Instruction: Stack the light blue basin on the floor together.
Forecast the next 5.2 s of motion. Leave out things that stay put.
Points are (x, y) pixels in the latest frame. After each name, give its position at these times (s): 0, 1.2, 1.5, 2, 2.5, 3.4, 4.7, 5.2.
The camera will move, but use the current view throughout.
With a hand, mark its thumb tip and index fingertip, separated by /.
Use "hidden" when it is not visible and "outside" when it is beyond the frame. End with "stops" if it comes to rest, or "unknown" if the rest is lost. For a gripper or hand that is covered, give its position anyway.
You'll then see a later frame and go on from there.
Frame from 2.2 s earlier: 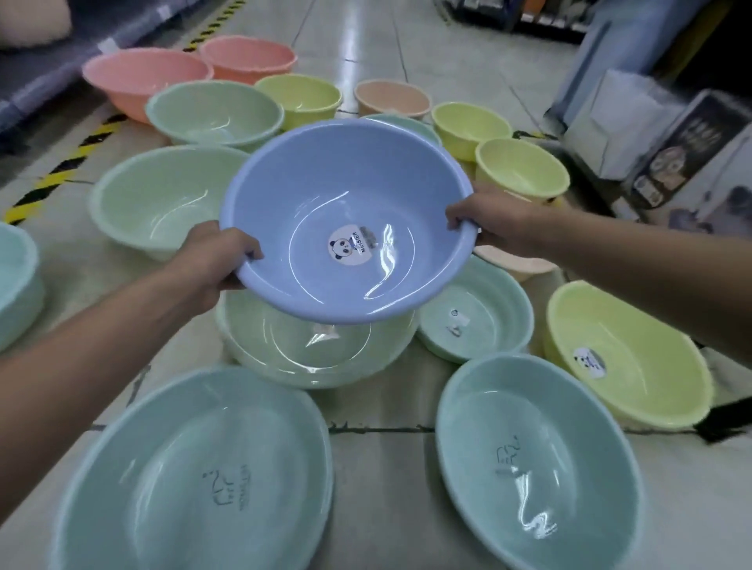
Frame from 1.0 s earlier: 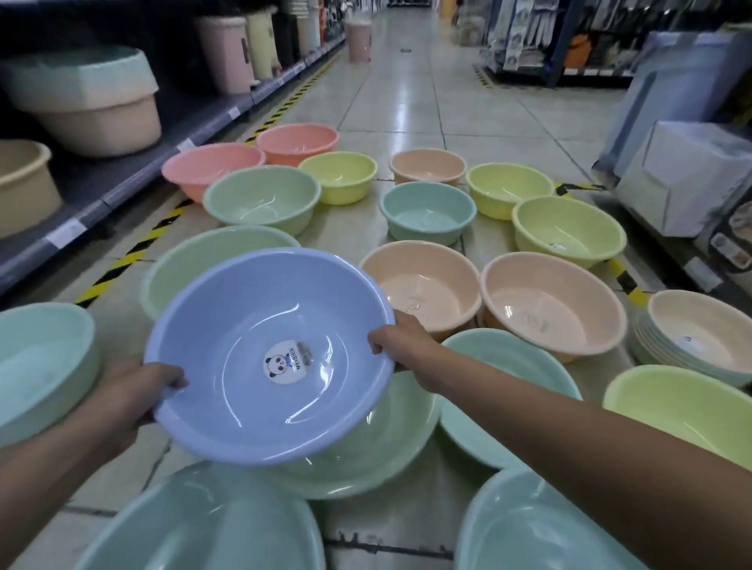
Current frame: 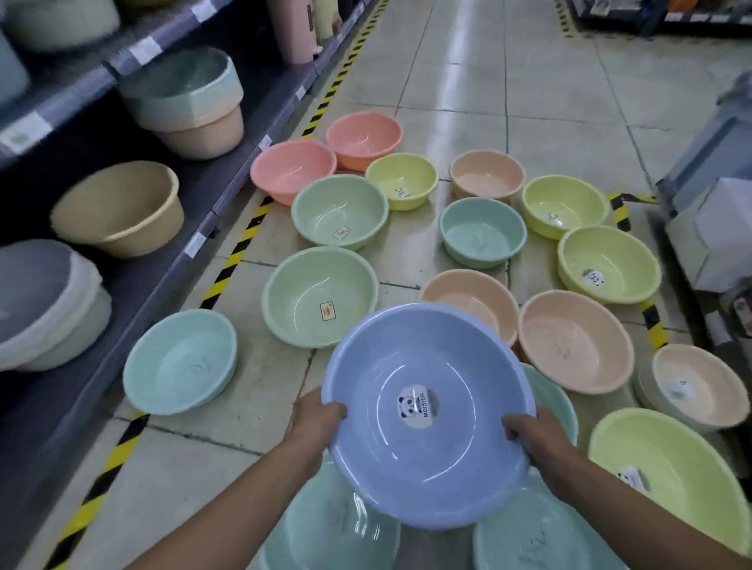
blue basin with panda sticker: (428, 411) outside outside outside outside outside (493, 172) (492, 210)
left hand: (345, 414)/(353, 398) (24, 33)/(77, 56) outside/(39, 11) outside outside outside (460, 157)/(462, 157) (462, 192)/(462, 196)
right hand: (507, 432)/(516, 425) outside outside outside outside outside (522, 186)/(522, 193) (514, 228)/(518, 232)

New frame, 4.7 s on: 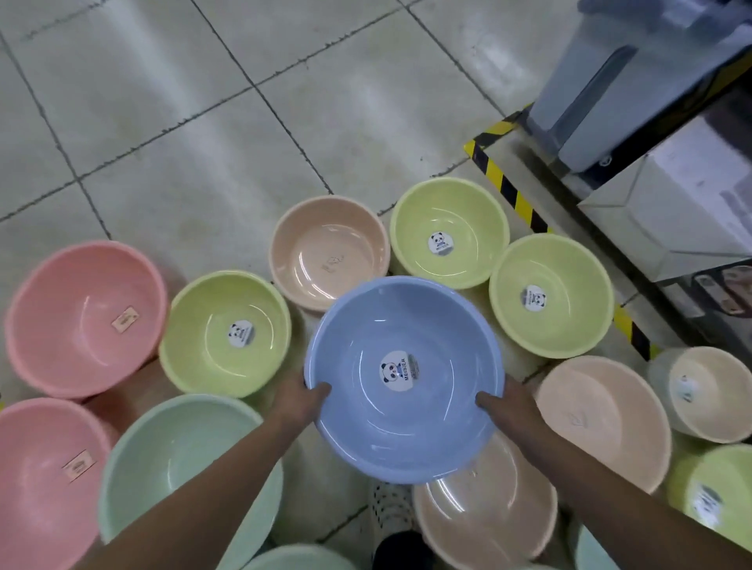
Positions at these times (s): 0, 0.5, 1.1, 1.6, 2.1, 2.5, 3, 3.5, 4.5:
blue basin with panda sticker: (404, 378) (412, 361) (464, 236) (459, 237) (476, 239) (593, 291) (582, 323) (570, 355) outside
yellow-green basin with panda sticker: (449, 233) (449, 233) (449, 233) (449, 233) hidden hidden hidden (511, 367) outside
yellow-green basin with panda sticker: (551, 295) (551, 295) (551, 295) (551, 295) (551, 295) (551, 295) (551, 295) (507, 366) outside
left hand: (330, 385)/(329, 376) (350, 366)/(351, 359) (398, 237)/(397, 231) (409, 230)/(405, 224) (419, 232)/(412, 224) (520, 264)/(515, 261) (517, 290)/(522, 281) (509, 300)/(514, 280) (643, 523)/(662, 494)
right hand: (477, 398)/(471, 382) (464, 380)/(465, 367) (502, 272)/(501, 263) (487, 270)/(500, 273) (497, 275)/(501, 267) (598, 333)/(605, 330) (587, 351)/(592, 351) (573, 389)/(578, 384) outside

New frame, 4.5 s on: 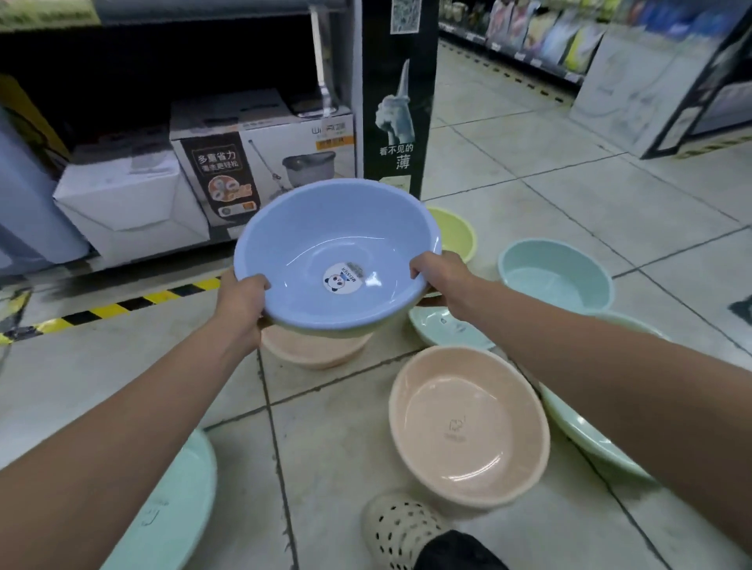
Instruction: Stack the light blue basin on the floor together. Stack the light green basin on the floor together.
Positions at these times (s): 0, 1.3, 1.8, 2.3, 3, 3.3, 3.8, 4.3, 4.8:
blue basin with panda sticker: (337, 253) (428, 239) (427, 235) (422, 229) stops
yellow-green basin with panda sticker: (335, 333) (425, 270) (428, 266) (410, 268) stops
yellow-green basin with panda sticker: (335, 336) (425, 274) (428, 269) (410, 271) stops
small mint basin with sticker: (452, 329) (452, 329) (452, 329) (457, 315) (443, 305) (444, 306) (445, 273) (451, 289) (433, 291)
left hand: (265, 285)/(257, 266) (393, 244)/(387, 244) (412, 255)/(412, 268) (426, 331)/(426, 321) (418, 328)/(418, 323) (422, 330)/(417, 323) (427, 307)/(424, 292) (428, 317)/(426, 304) (397, 319)/(403, 305)
right hand: (416, 272)/(413, 266) (465, 254)/(464, 249) (463, 245)/(467, 266) (497, 328)/(498, 324) (499, 319)/(495, 316) (496, 324)/(493, 321) (501, 303)/(501, 296) (502, 315)/(500, 308) (479, 319)/(475, 309)

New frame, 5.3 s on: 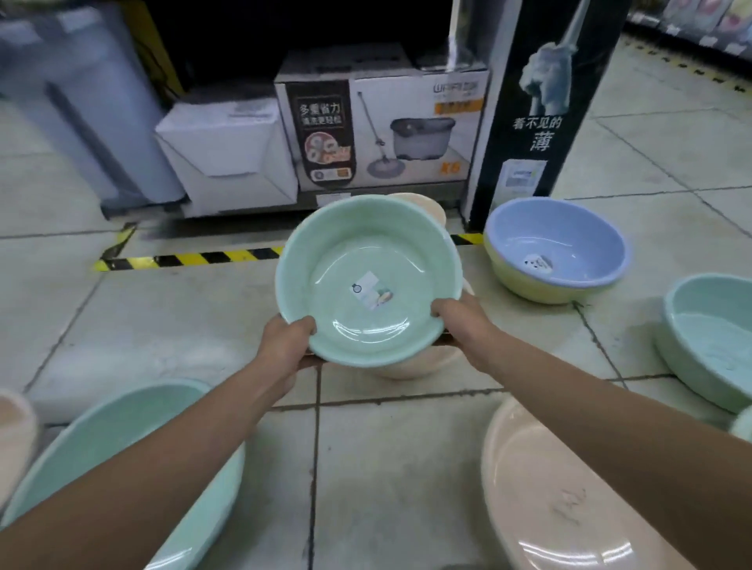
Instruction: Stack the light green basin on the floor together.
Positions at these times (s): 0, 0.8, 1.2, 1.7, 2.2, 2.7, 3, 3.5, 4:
small mint basin with sticker: (369, 281) (257, 316) (263, 307) stops
teal basin with elephant print: (129, 470) (129, 470) (129, 470) (122, 502) (22, 492) outside outside outside (167, 367)
peach basin with elephant print: (12, 437) (12, 437) (12, 437) (12, 437) (12, 437) (12, 437) (12, 437) (66, 527) hidden
left hand: (313, 329)/(319, 313) (210, 349)/(209, 350) (202, 336)/(203, 348) (60, 565)/outside outside outside outside outside (108, 430)/(103, 421)
right hand: (435, 312)/(425, 291) (294, 322)/(292, 319) (271, 324)/(284, 333) (209, 461)/(227, 450) (175, 441)/(180, 421) outside (14, 425)/(30, 406) (104, 434)/(104, 414) (286, 363)/(278, 332)

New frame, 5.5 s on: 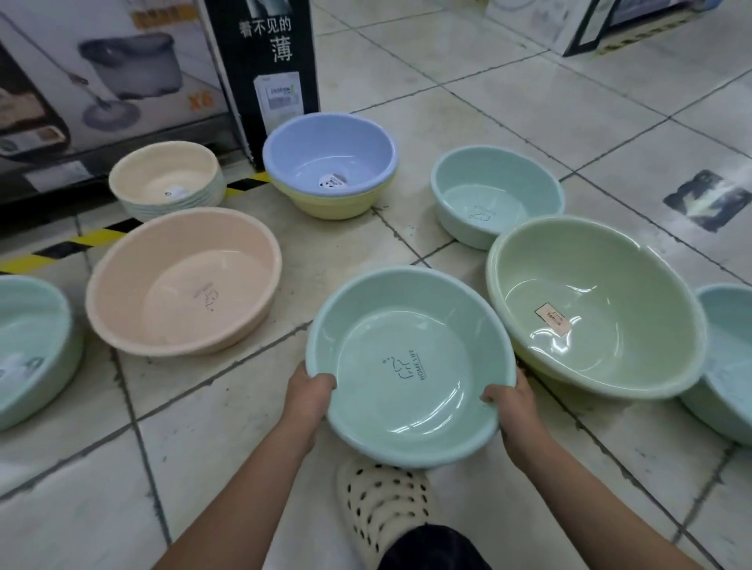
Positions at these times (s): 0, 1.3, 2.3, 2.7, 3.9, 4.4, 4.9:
teal basin with elephant print: (410, 364) (182, 271) (325, 271) (355, 272) (495, 159) (500, 150) outside
left hand: (334, 386)/(337, 362) (108, 324)/(105, 310) (258, 292)/(262, 275) (283, 287)/(292, 265) (444, 159)/(447, 156) unknown
right hand: (486, 400)/(486, 366) (266, 268)/(262, 246) (395, 285)/(395, 266) (431, 289)/(428, 272) (547, 185)/(549, 175) (556, 187)/(553, 193) outside

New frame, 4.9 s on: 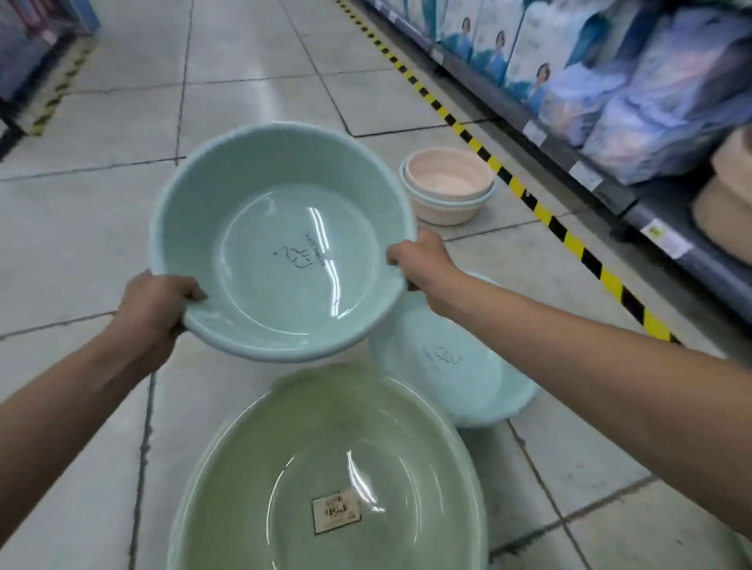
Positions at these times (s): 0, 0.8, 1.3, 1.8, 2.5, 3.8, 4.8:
teal basin with elephant print: (283, 241) (460, 306) (466, 322) (735, 336) outside (655, 381) (641, 386)
peach basin with elephant print: hidden hidden (448, 405) (588, 477) outside (592, 450) (579, 444)
teal basin with elephant print: (456, 358) (456, 358) (452, 412) hidden hidden hidden hidden
left hand: (207, 297)/(201, 271) (383, 313)/(379, 304) unknown
right hand: (392, 257)/(387, 243) (544, 354)/(541, 340) (538, 369)/(537, 355) outside outside (724, 456)/(716, 441) (641, 453)/(625, 473)

